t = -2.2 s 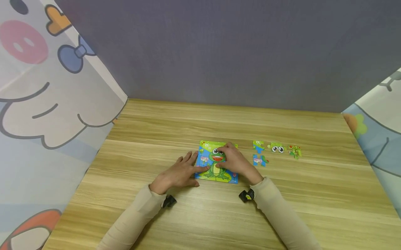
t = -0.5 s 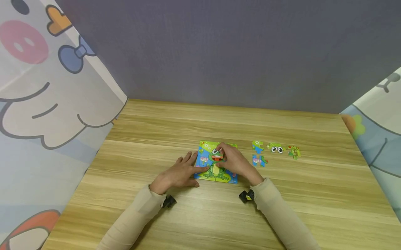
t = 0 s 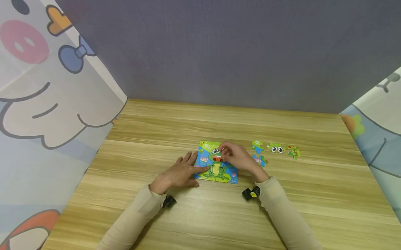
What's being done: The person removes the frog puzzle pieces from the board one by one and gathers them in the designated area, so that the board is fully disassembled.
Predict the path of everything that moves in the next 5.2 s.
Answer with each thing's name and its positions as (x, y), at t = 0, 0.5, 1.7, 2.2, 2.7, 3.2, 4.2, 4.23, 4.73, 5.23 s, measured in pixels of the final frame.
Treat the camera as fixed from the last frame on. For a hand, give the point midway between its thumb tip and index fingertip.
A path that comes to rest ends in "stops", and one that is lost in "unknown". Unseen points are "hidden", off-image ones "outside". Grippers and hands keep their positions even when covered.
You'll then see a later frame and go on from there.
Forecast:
frog mouth puzzle piece: (217, 160) (230, 158) (278, 164) stops
right hand: (221, 156) (235, 153) (284, 160) (285, 159) (285, 157) (280, 153) (228, 156) (227, 157) (223, 164) (224, 165)

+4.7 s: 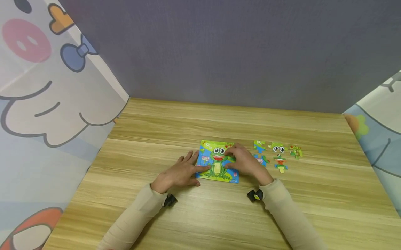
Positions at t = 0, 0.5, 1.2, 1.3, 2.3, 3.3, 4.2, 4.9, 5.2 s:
blue and green pond puzzle piece: (230, 160) (230, 160) (231, 161) (231, 161) (231, 161) (231, 161) (231, 159) (268, 160) (283, 163)
right hand: (224, 164) (225, 164) (227, 162) (227, 161) (228, 160) (228, 160) (231, 156) (272, 155) (288, 159)

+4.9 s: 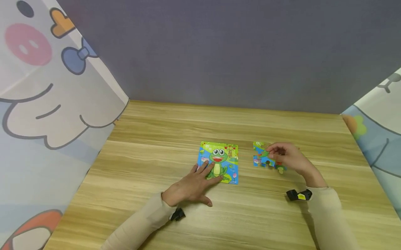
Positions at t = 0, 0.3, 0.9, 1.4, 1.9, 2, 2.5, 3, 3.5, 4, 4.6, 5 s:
blue and green pond puzzle piece: (268, 160) (282, 163) (297, 167) stops
right hand: (271, 156) (287, 160) (302, 164) (305, 164) (304, 163) (304, 162) (303, 156) (271, 157) (237, 162) (216, 167) (204, 169) (203, 171)

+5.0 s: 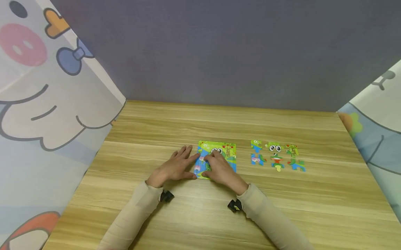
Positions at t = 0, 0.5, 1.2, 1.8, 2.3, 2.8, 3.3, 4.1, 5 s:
lotus and lily pad corner puzzle piece: (200, 170) (200, 170) (201, 167) (218, 168) (239, 170) (258, 172) (259, 175) stops
right hand: (202, 171) (201, 171) (202, 167) (221, 162) (245, 167) (263, 170) (265, 170) (254, 161) (218, 169)

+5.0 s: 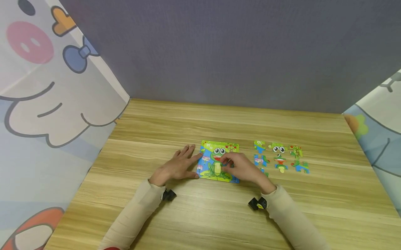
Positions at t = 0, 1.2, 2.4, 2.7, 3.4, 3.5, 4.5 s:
frog legs puzzle piece: (217, 174) (217, 172) (232, 169) (247, 169) (281, 174) (283, 177) (283, 179)
right hand: (221, 169) (221, 175) (241, 169) (256, 170) (292, 176) (295, 178) (294, 178)

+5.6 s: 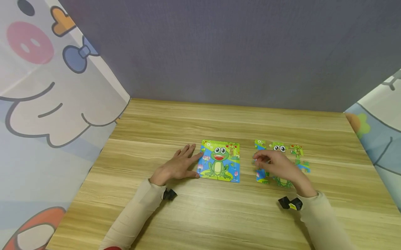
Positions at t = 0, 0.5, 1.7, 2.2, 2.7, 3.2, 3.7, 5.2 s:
blue lotus bud corner puzzle piece: (234, 174) (234, 174) (233, 174) (234, 172) (237, 170) (265, 170) (290, 173) (307, 184)
right hand: (257, 164) (235, 166) (230, 174) (231, 170) (241, 167) (270, 167) (298, 170) (316, 183)

